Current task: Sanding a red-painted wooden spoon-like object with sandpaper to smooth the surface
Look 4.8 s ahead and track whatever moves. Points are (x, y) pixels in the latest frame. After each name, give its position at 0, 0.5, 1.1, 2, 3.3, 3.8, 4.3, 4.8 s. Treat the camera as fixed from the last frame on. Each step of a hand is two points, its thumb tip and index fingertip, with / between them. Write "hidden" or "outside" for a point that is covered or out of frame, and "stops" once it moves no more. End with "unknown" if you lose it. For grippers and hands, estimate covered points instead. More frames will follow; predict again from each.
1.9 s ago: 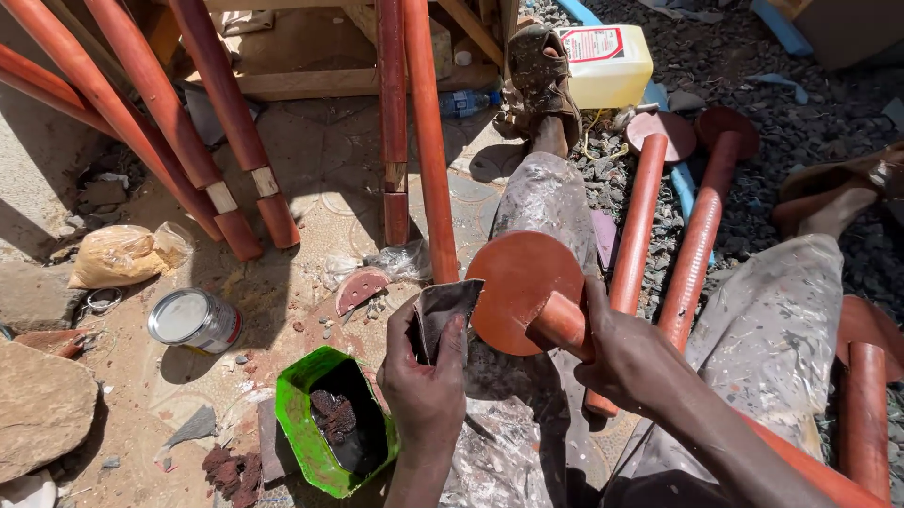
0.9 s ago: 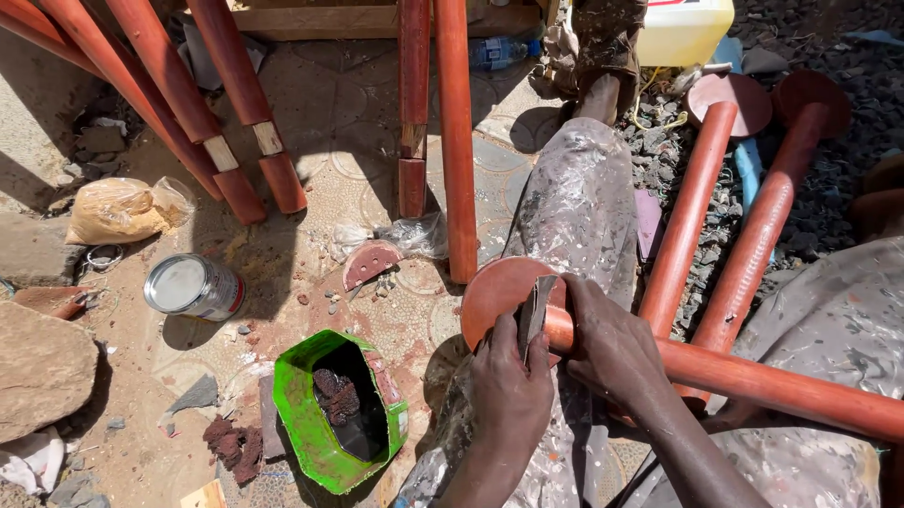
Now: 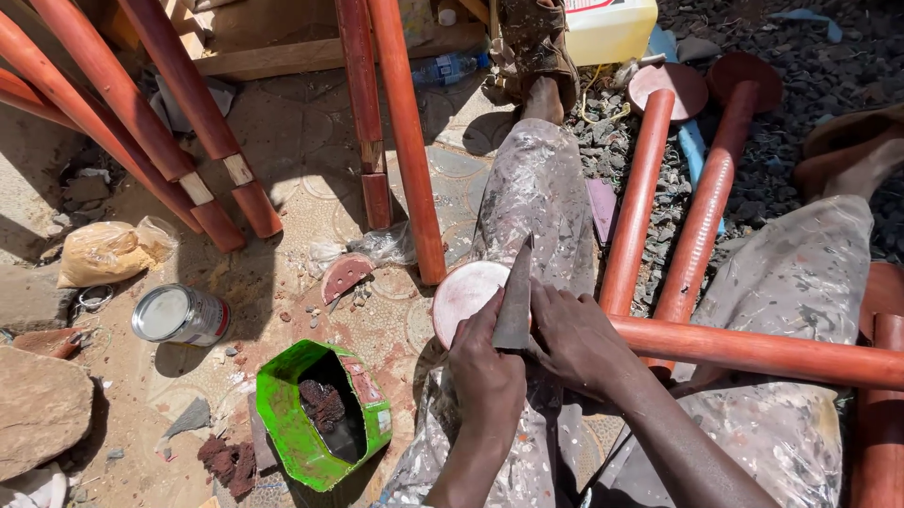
red wooden pole with a round disc end: (685, 343) (687, 339) (696, 343) (705, 343) (581, 440) (733, 410) (710, 390) (694, 378)
folded grey sandpaper: (516, 299) (519, 266) (515, 271) (455, 285) (506, 274) (464, 304) (483, 292) (489, 278)
left hand: (504, 330)/(501, 290) (503, 294)/(511, 256) (514, 302)/(507, 275) (444, 311)/(436, 271) (507, 307)/(495, 276) (429, 372)/(458, 294) (504, 376)/(499, 287) (494, 328)/(511, 290)
right hand: (517, 337)/(528, 285) (513, 335)/(531, 292) (523, 321)/(531, 264) (527, 367)/(537, 290) (513, 349)/(550, 321) (563, 368)/(563, 325) (519, 357)/(540, 274) (485, 338)/(530, 266)

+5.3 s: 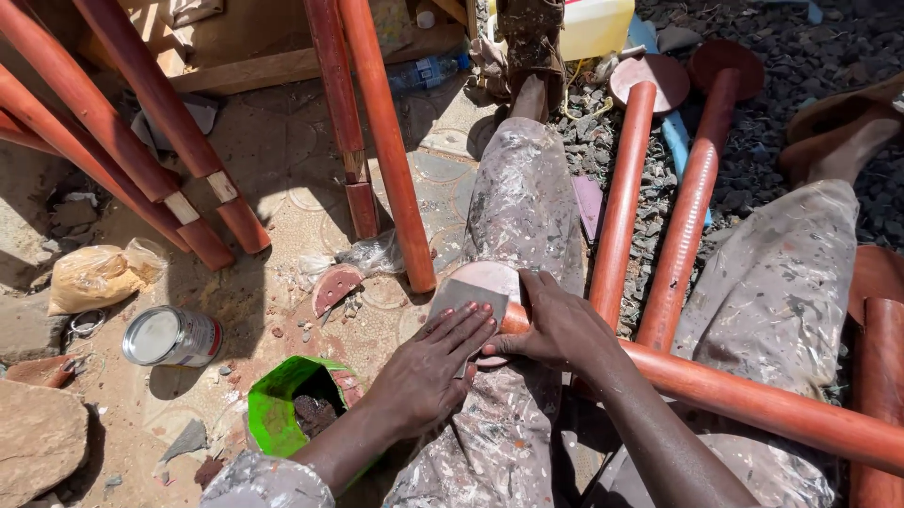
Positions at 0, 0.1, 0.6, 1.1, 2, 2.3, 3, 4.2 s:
red wooden pole with a round disc end: (685, 381) (697, 389) (684, 406) (657, 432) (657, 437) (652, 442) (692, 441) (703, 435)
folded grey sandpaper: (466, 310) (447, 304) (437, 343) (436, 377) (407, 356) (389, 344) (461, 337) (439, 320)
left hand: (477, 367)/(497, 322) (452, 354)/(471, 313) (451, 369)/(434, 316) (455, 423)/(475, 371) (412, 389)/(411, 325) (391, 372)/(390, 332) (482, 397)/(517, 346) (502, 366)/(507, 330)
right hand: (486, 354)/(514, 275) (490, 354)/(508, 275) (494, 362)/(521, 301) (488, 375)/(499, 373) (464, 367)/(452, 326) (450, 367)/(456, 349) (528, 379)/(535, 369) (515, 360)/(518, 351)

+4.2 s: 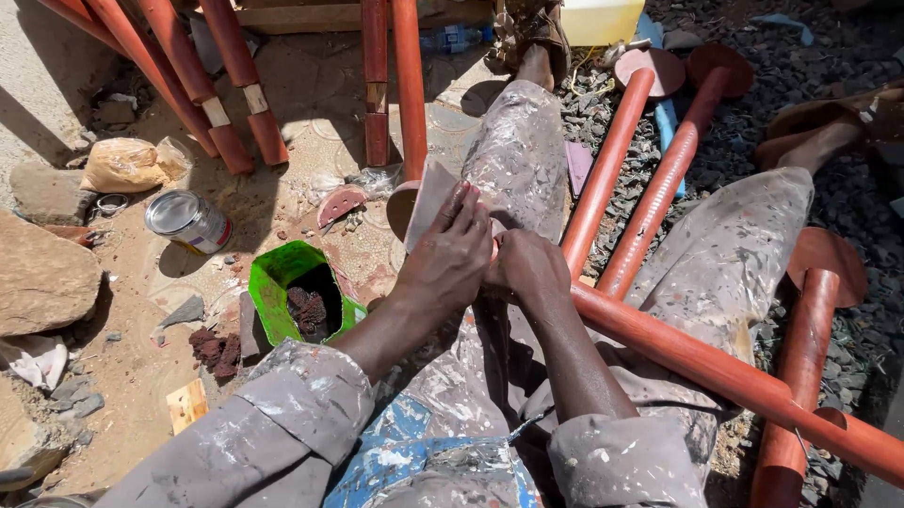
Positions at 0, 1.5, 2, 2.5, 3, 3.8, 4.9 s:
red wooden pole with a round disc end: (643, 334) (606, 296) (616, 291) (617, 295) (626, 289) (667, 323) (663, 317)
folded grey sandpaper: (435, 205) (427, 192) (478, 163) (499, 164) (511, 157) (525, 156) (508, 169)
left hand: (482, 251)/(491, 226) (423, 197)/(424, 165) (480, 211)/(502, 165) (502, 215)/(528, 177) (513, 209)/(550, 182) (520, 200)/(545, 178) (520, 223)/(551, 215)
right hand: (494, 258)/(498, 257) (513, 258)/(519, 254) (523, 255)/(531, 253) (528, 257)/(536, 256) (532, 246)/(541, 245) (534, 252)/(536, 248) (529, 253)/(535, 252)

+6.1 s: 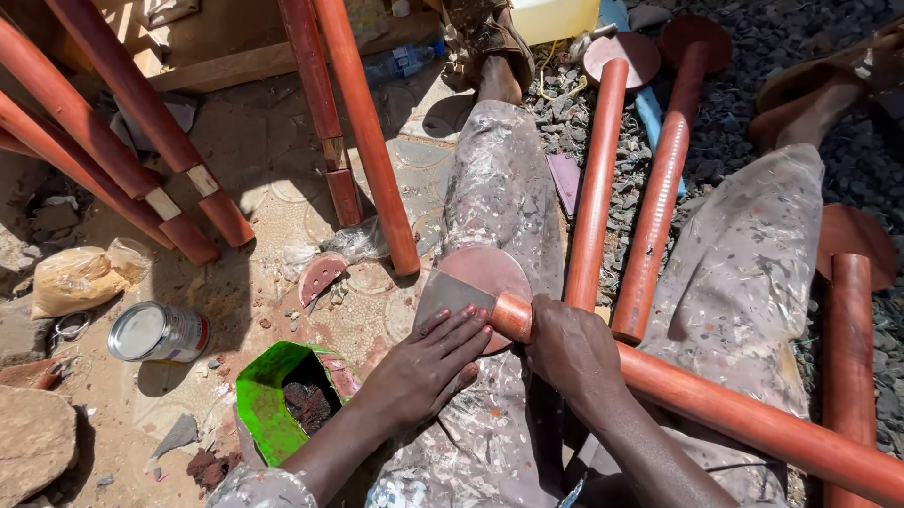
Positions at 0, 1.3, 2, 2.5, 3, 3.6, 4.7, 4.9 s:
red wooden pole with a round disc end: (678, 391) (700, 396) (709, 411) (705, 413) (695, 403) (694, 398) (710, 401) (706, 393)
folded grey sandpaper: (452, 306) (455, 307) (481, 243) (484, 251) (486, 256) (489, 258) (435, 275) (453, 298)
left hand: (478, 370)/(493, 329) (473, 357)/(491, 314) (509, 256)/(517, 223) (522, 264)/(524, 228) (508, 291)/(535, 253) (504, 302)/(539, 297) (482, 295)/(492, 260) (475, 334)/(485, 299)
right hand: (541, 340)/(546, 326) (522, 331)/(538, 317) (534, 324)/(546, 317) (543, 329)/(556, 318) (542, 331)/(552, 320) (536, 336)/(542, 334) (502, 347)/(531, 280) (501, 347)/(527, 270)

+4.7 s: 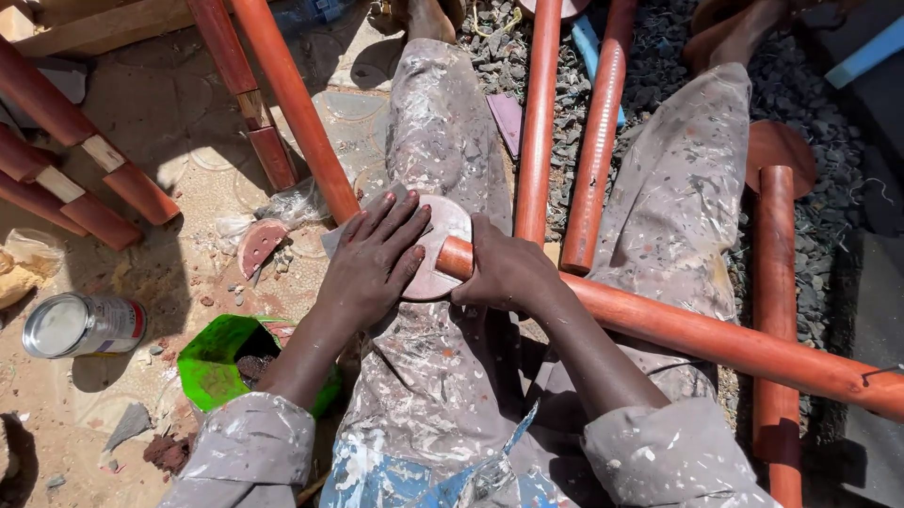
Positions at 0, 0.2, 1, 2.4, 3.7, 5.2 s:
red wooden pole with a round disc end: (650, 323) (646, 316) (589, 284) (581, 295) (555, 277) (537, 296)
folded grey sandpaper: (370, 233) (391, 255) (389, 232) hidden (513, 243) (497, 290)
left hand: (422, 249)/(430, 211) (418, 289)/(425, 252) (418, 250)/(418, 202) unknown
right hand: (449, 299)/(474, 228) (448, 299)/(469, 219) (456, 298)/(474, 224) (491, 271)/(490, 261) (553, 319)/(563, 302) (878, 343)/(849, 355)

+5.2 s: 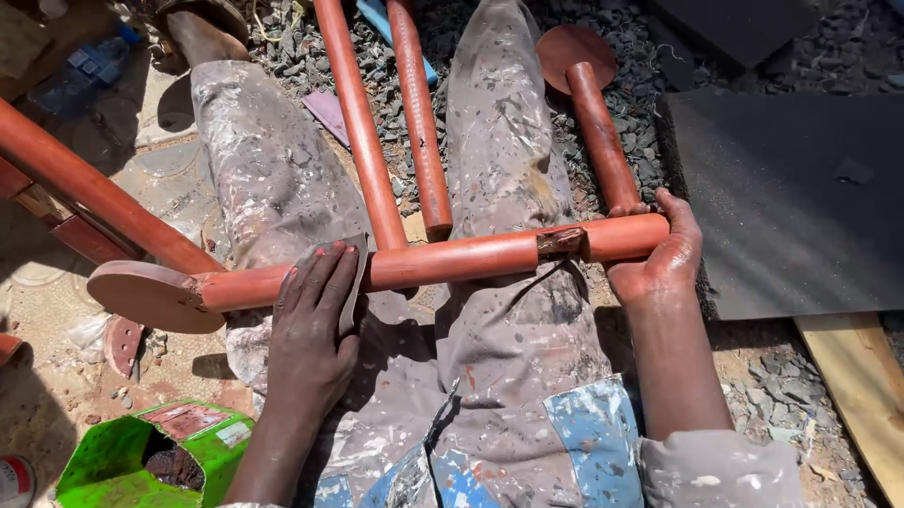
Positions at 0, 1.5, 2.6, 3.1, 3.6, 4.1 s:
red wooden pole with a round disc end: (395, 268) (368, 270) (382, 253) (402, 244) (384, 249) (380, 223)
folded grey sandpaper: (339, 279) (505, 239) (465, 226) (419, 234) (314, 250) (355, 218)
left hand: (355, 325)/(353, 249) (504, 289)/(520, 235) (480, 274)/(486, 213) (453, 267)/(450, 212) (380, 264)/(361, 219) (407, 239)/(391, 198)
right hand: (671, 190)/(657, 210) (593, 178)/(590, 187) (587, 162)/(606, 157) (598, 162)/(632, 182) (636, 170)/(604, 200) (597, 167)/(603, 186)

